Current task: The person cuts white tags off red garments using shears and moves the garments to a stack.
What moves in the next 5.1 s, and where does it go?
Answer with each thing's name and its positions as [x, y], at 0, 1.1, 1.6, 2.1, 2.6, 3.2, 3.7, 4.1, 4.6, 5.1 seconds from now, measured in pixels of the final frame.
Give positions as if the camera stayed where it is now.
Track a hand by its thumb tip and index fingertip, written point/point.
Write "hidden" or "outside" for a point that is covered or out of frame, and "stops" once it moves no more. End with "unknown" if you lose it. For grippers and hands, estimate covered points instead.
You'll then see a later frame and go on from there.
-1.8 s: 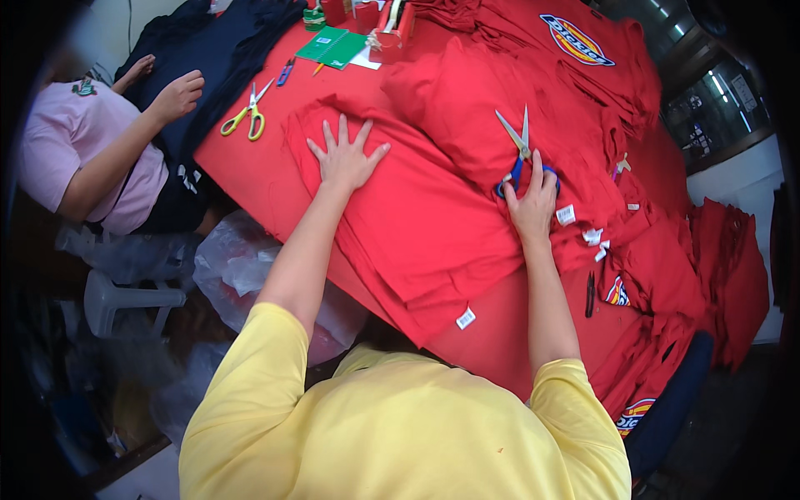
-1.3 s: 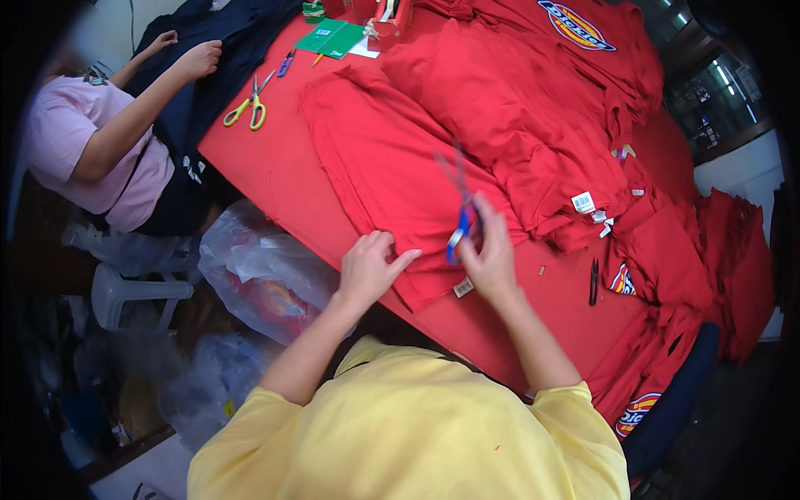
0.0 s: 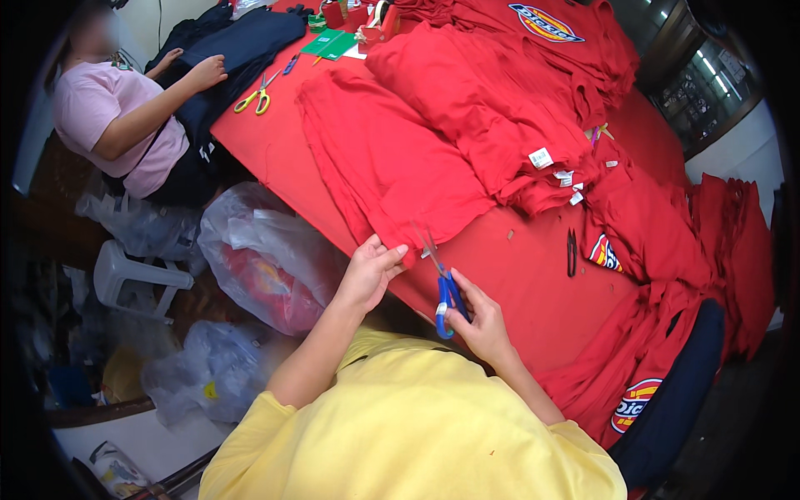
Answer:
blue-handled shears: [444, 282] [439, 281] [435, 274] [433, 263] [423, 251] [409, 227] [398, 215] [407, 174] [411, 218] [380, 159]
red shirt: [390, 162] [389, 158] [387, 154] [388, 152] [385, 150] [385, 148] [380, 149] [381, 154] [387, 167] [383, 157]
left hand: [399, 245]/[401, 233] [406, 239]/[406, 219] [408, 245]/[407, 218] [401, 228]/[404, 203] [389, 210]/[393, 188] [382, 201]/[386, 176] [369, 198]/[368, 169] [378, 217]/[379, 188] [310, 128]/[330, 126] [322, 125]/[328, 115]
right hand: [445, 311]/[455, 270] [445, 311]/[450, 273] [441, 304]/[444, 271] [441, 290]/[442, 257] [431, 274]/[432, 240] [416, 253]/[418, 223] [410, 235]/[404, 213] [401, 204]/[419, 168] [418, 245]/[419, 210] [384, 184]/[393, 149]

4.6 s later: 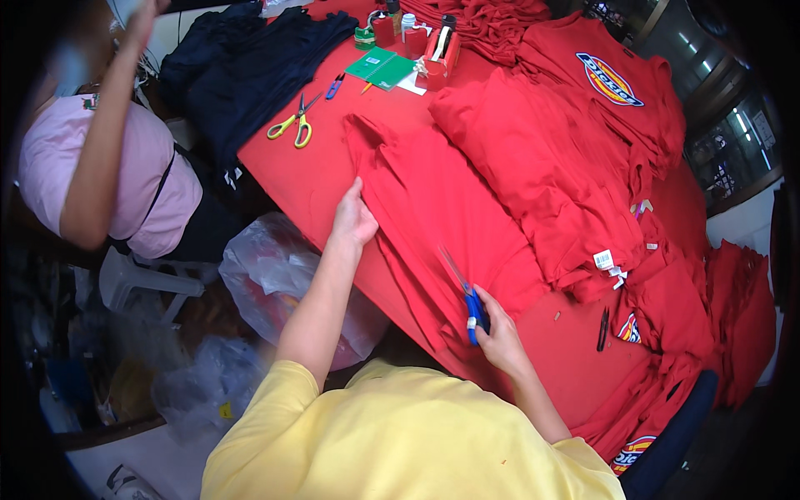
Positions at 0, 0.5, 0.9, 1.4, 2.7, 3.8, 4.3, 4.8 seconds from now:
blue-handled shears: [469, 295] [451, 241] [429, 238] [445, 313] [472, 354] [467, 372] [467, 365] [460, 354]
red shirt: [444, 231] [448, 231] [453, 229] [432, 225] [542, 179] stops
left hand: [362, 176]/[382, 174] [383, 184]/[388, 170] [399, 212]/[402, 192] [343, 124]/[330, 111] [431, 295]/[435, 290] [446, 336]/[450, 316] [443, 339]/[444, 309] [438, 329]/[435, 292]
right hand: [473, 322]/[477, 287] [455, 271]/[465, 230] [435, 272]/[445, 230] [457, 338]/[460, 300] [469, 383]/[486, 346] [470, 399]/[474, 367] [471, 394]/[474, 361] [464, 382]/[467, 350]

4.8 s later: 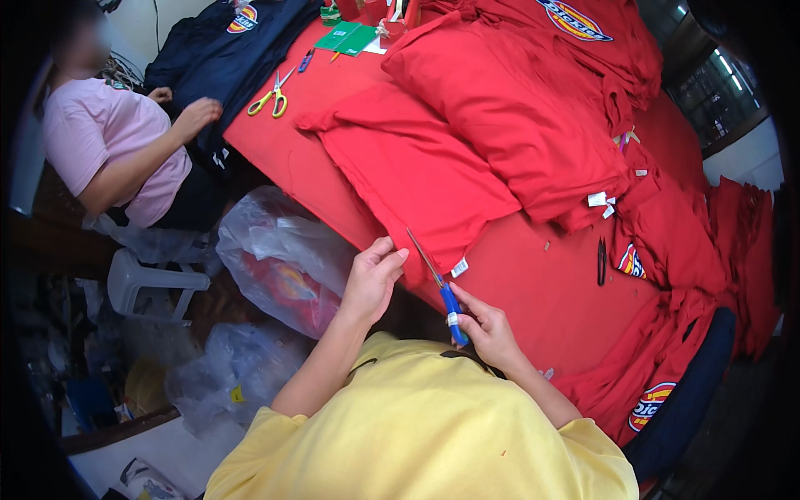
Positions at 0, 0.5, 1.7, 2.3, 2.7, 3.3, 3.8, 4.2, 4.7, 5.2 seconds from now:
blue-handled shears: [444, 290] [432, 275] [410, 233] [396, 225] [395, 223] [392, 209] [424, 207] [406, 181] [473, 221] [574, 289]
red shirt: [410, 172] [414, 178] [411, 173] [406, 171] [408, 171] [409, 174] [416, 185] [423, 184] [385, 185] [408, 194]
left hand: [413, 258]/[408, 225] [406, 247]/[399, 208] [387, 222]/[383, 188] [368, 206]/[365, 179] [367, 207]/[363, 180] [361, 207]/[358, 181] [320, 157]/[337, 151] [330, 160]/[339, 152] [279, 133]/[275, 123] [303, 160]/[290, 148]
right hand: [451, 319]/[452, 286] [444, 301]/[444, 266] [425, 269]/[426, 235] [415, 261]/[414, 226] [416, 258]/[413, 228] [409, 247]/[409, 212] [440, 242]/[440, 203] [425, 226]/[430, 182] [488, 257]/[490, 222] [585, 311]/[587, 289]

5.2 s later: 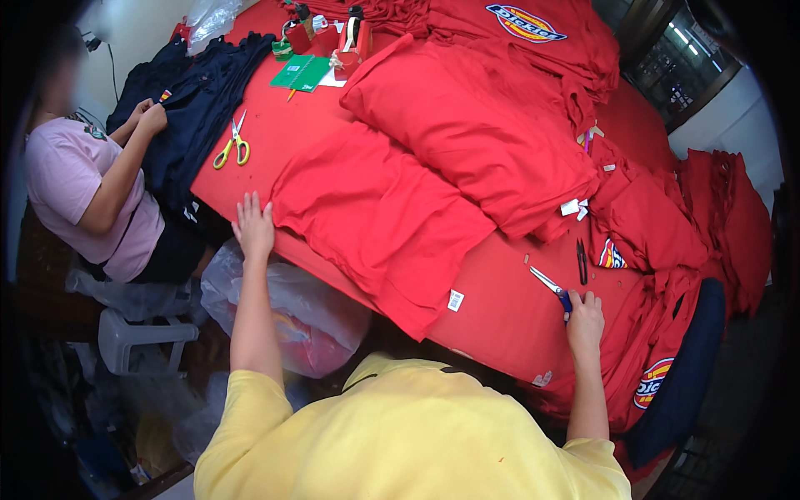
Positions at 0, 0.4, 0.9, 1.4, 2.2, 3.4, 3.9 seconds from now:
red shirt: [381, 225] [379, 202] [477, 140] [463, 122] hidden hidden hidden
stack of red shirts: [488, 127] [488, 127] [488, 127] [478, 118] [479, 142] [429, 90] [458, 185]
left hand: [273, 205]/[259, 194] [270, 146]/[265, 148] [453, 104]/[443, 66] [463, 152]/[461, 159] [451, 202]/[442, 189] [150, 299]/[165, 230] [318, 188]/[314, 178]
right hand: [572, 311]/[571, 291] [465, 269]/[464, 263] [557, 166]/[579, 158] [531, 155]/[533, 148] [575, 43]/[576, 44] [506, 28]/[494, 19] [495, 127]/[500, 114]

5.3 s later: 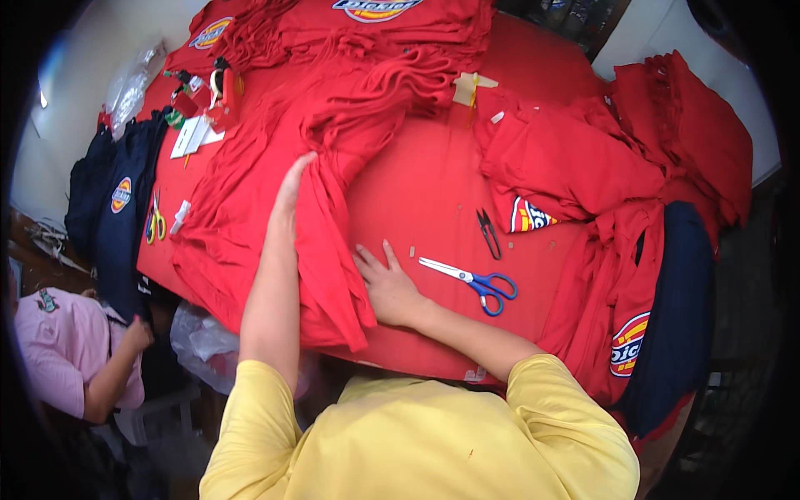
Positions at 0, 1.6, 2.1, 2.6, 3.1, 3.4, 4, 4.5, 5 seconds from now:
blue-handled shears: [471, 279] [471, 279] [471, 279] [471, 279] [471, 279] [471, 279] [471, 279] [481, 281] [372, 336]
stack of red shirts: [306, 187] [294, 227] stops
red shirt: hidden [320, 201] [320, 201] [320, 201] [320, 201] [320, 201] [320, 201] [320, 201] [318, 218]
left hand: [315, 155]/[331, 161] [207, 490]/[182, 491] [182, 467]/[172, 457] [196, 452]/[189, 439] [190, 441]/[182, 426] [193, 446]/[184, 428] [274, 356]/[283, 361] [326, 344]/[316, 353] [349, 357]/[361, 340]
right hand: [360, 294]/[350, 262] [521, 136]/[519, 106] [293, 315]/[268, 294] [311, 206]/[306, 197] [316, 208]/[309, 197] [325, 209]/[316, 197] [492, 292]/[488, 269] [503, 299]/[502, 271] [392, 361]/[381, 318]

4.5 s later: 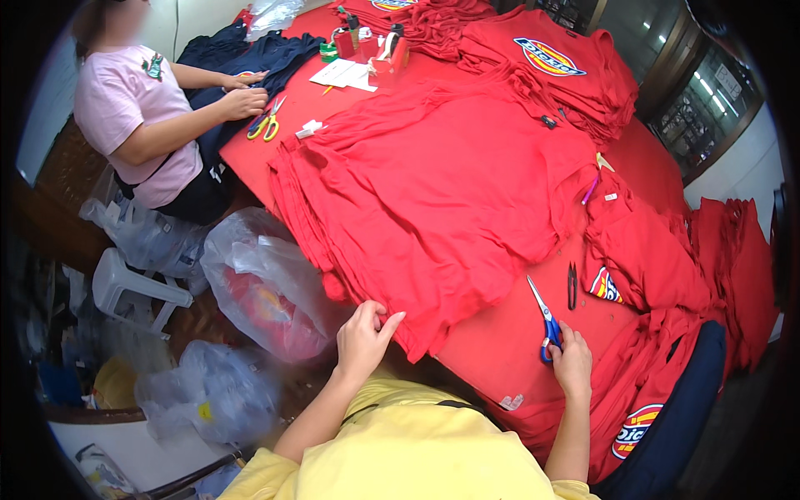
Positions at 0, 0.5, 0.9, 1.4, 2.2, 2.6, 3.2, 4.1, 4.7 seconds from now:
blue-handled shears: [549, 322] [459, 324] [381, 308] [627, 183] [453, 336] [457, 348] [653, 189] [429, 324] [462, 344]
red shirt: [441, 200] [437, 203] [440, 184] [511, 158] [507, 157] [507, 157] hidden hidden hidden
red shirt: hidden hidden hidden [398, 216] [408, 211] [390, 223] [506, 144] [496, 159] [496, 159]
left hand: [396, 314]/[379, 318] [423, 332]/[438, 323] [339, 283]/[371, 281] [374, 300]/[378, 297] [397, 255]/[414, 251] [260, 170]/[297, 153] [345, 41]/[347, 34] [343, 227]/[352, 226] [289, 164]/[306, 159]
right hand: [556, 348]/[566, 323] [460, 354]/[472, 310] [404, 320]/[394, 273] [614, 177]/[623, 174] [448, 352]/[455, 317] [474, 371]/[461, 339] [630, 198]/[647, 192] [438, 351]/[442, 313] [472, 372]/[463, 340]

